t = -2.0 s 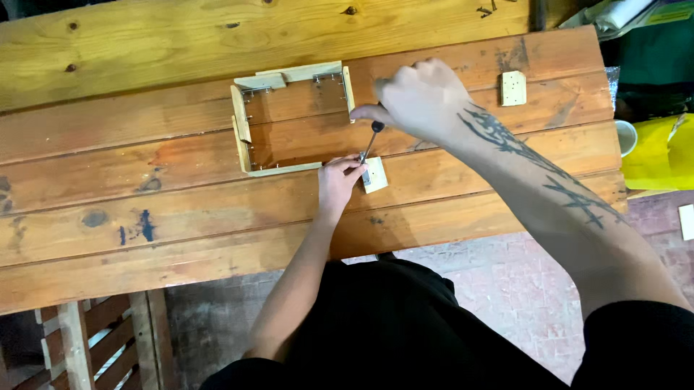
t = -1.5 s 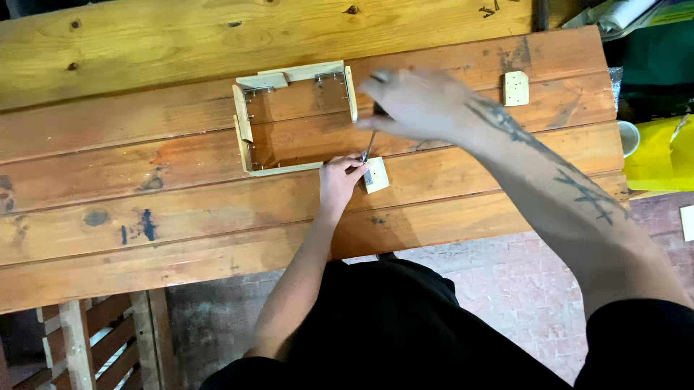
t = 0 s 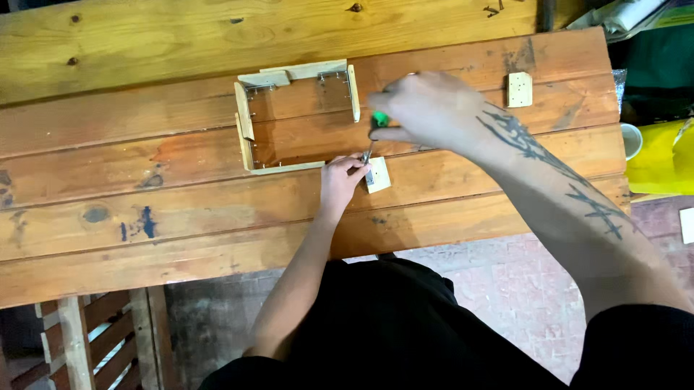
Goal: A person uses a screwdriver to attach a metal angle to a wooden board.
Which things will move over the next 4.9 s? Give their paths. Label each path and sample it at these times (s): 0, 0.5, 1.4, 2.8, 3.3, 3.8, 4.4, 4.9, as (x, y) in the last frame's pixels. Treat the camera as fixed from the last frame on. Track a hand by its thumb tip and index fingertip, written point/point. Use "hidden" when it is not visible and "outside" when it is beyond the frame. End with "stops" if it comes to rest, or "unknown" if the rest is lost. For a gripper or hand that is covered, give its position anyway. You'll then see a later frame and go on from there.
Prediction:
screwdriver with black and green handle: (374, 132) (377, 139) (378, 145) hidden (390, 163) stops
right hand: (377, 132)/(367, 115) (380, 136)/(398, 118) (396, 146)/(399, 130) (388, 168)/(394, 173) (392, 172)/(414, 151) (389, 174)/(416, 165) (408, 174)/(405, 169) (410, 168)/(414, 177)

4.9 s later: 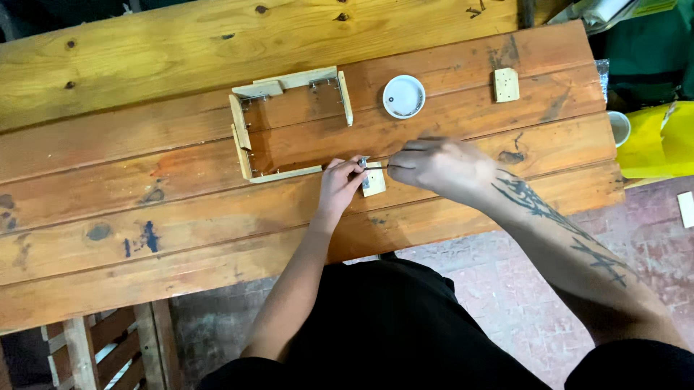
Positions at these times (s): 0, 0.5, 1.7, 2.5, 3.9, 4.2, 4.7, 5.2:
right hand: (402, 167)/(406, 176) (396, 160)/(412, 158) (398, 161)/(394, 166) (413, 160)/(408, 174) (403, 157)/(404, 171) (404, 161)/(403, 169) (404, 162)/(401, 169) (397, 156)/(408, 163)

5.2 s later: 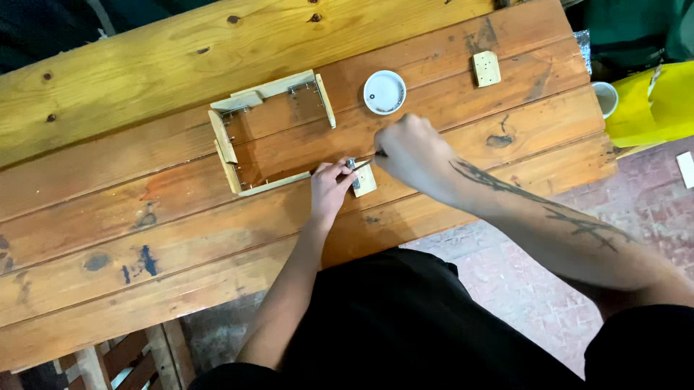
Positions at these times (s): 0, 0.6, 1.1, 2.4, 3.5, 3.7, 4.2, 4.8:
screwdriver with black and green handle: (372, 159) (367, 165) (374, 163) (461, 134) (466, 135) stops
small wooden board with metal angle: (363, 180) (362, 182) (363, 180) (377, 189) (377, 200) (377, 200) (377, 200) (346, 194)
small wooden board with drilled holes: (486, 68) (486, 68) (486, 68) (486, 68) (375, 160) (366, 168) stops
left hand: (357, 174)/(350, 173) (357, 175)/(350, 172) (358, 174)/(351, 171) (381, 181)/(380, 173) (357, 183)/(351, 165) (352, 188)/(348, 175) (377, 230)/(354, 198) (357, 214)/(336, 188)
right hand: (382, 155)/(393, 161) (394, 158)/(385, 169) (386, 162)/(396, 164) (471, 153)/(485, 144) (388, 171)/(380, 145) (378, 181)/(372, 161) (396, 195)/(399, 183) (382, 182)/(379, 174)

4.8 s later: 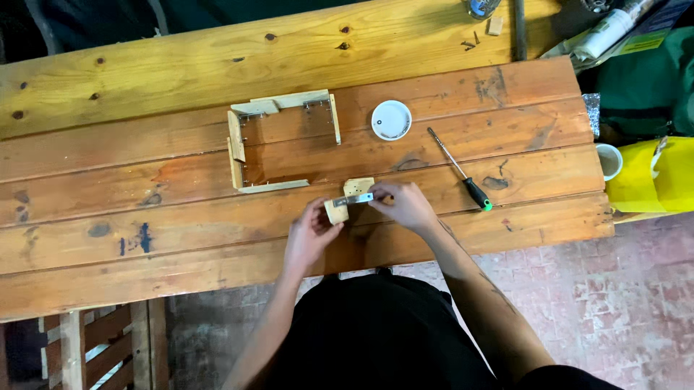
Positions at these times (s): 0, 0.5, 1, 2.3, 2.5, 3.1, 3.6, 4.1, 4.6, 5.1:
small wooden board with metal angle: (338, 209) (343, 200) (321, 212) (332, 199) (331, 196) (330, 196) (331, 188) (332, 195) (337, 180) (342, 175)
small wooden board with drilled holes: (359, 187) (359, 187) (362, 192) (350, 200) (349, 199) stops
left hand: (343, 229)/(328, 201) (352, 216)/(330, 192) (334, 227)/(316, 200) (344, 213)/(327, 187) (343, 211)/(325, 181) (346, 210)/(325, 183) (339, 205)/(327, 193) (337, 204)/(321, 202) (341, 194)/(329, 193) (341, 188)/(326, 194)
right hand: (372, 203)/(371, 195) (370, 199)/(369, 189) (364, 216)/(368, 194) (362, 196)/(360, 189) (362, 192)/(359, 188) (361, 191)/(357, 187) (359, 194)/(358, 188) (362, 197)/(363, 193) stops

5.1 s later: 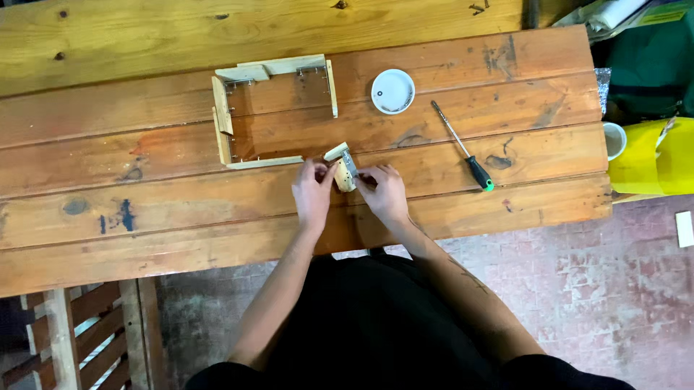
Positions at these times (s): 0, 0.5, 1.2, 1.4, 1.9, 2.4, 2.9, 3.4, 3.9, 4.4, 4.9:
left hand: (338, 166)/(322, 172) (347, 182)/(348, 169) (346, 187)/(353, 171) (346, 186)/(354, 170) (349, 183)/(355, 169) (351, 184)/(352, 172) stops
right hand: (356, 181)/(358, 175) (355, 180)/(358, 175) (358, 181)/(358, 175) (359, 179)/(358, 175) (363, 178)/(361, 172) (396, 100)/(394, 95) (396, 109)/(395, 104) (390, 105)/(394, 100) (373, 164)/(369, 161) (362, 175)/(357, 176) (357, 175)/(354, 174)

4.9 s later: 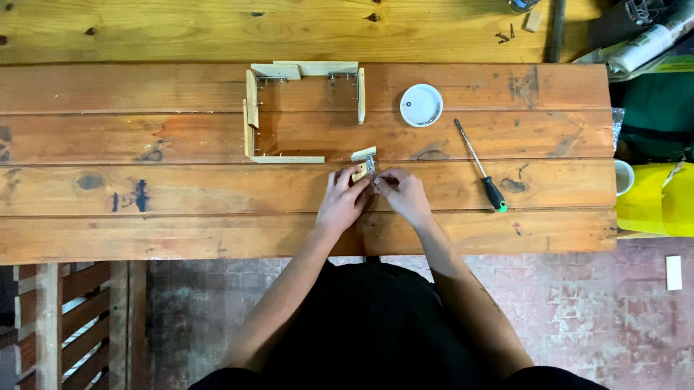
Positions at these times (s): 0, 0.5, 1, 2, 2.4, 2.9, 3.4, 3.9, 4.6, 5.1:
screwdriver with black and green handle: (483, 171) (483, 171) (483, 171) (473, 155) (417, 176) (411, 175) (407, 175) (400, 176) (391, 181) (382, 183)
right hand: (377, 181)/(374, 179) (379, 182)/(376, 181) (383, 183)/(386, 183) (464, 157)/(486, 143) (414, 173)/(428, 163) (406, 173)/(419, 164) (400, 172)/(415, 162) (399, 174)/(410, 168) (391, 178)/(416, 174) (378, 166)/(414, 174)

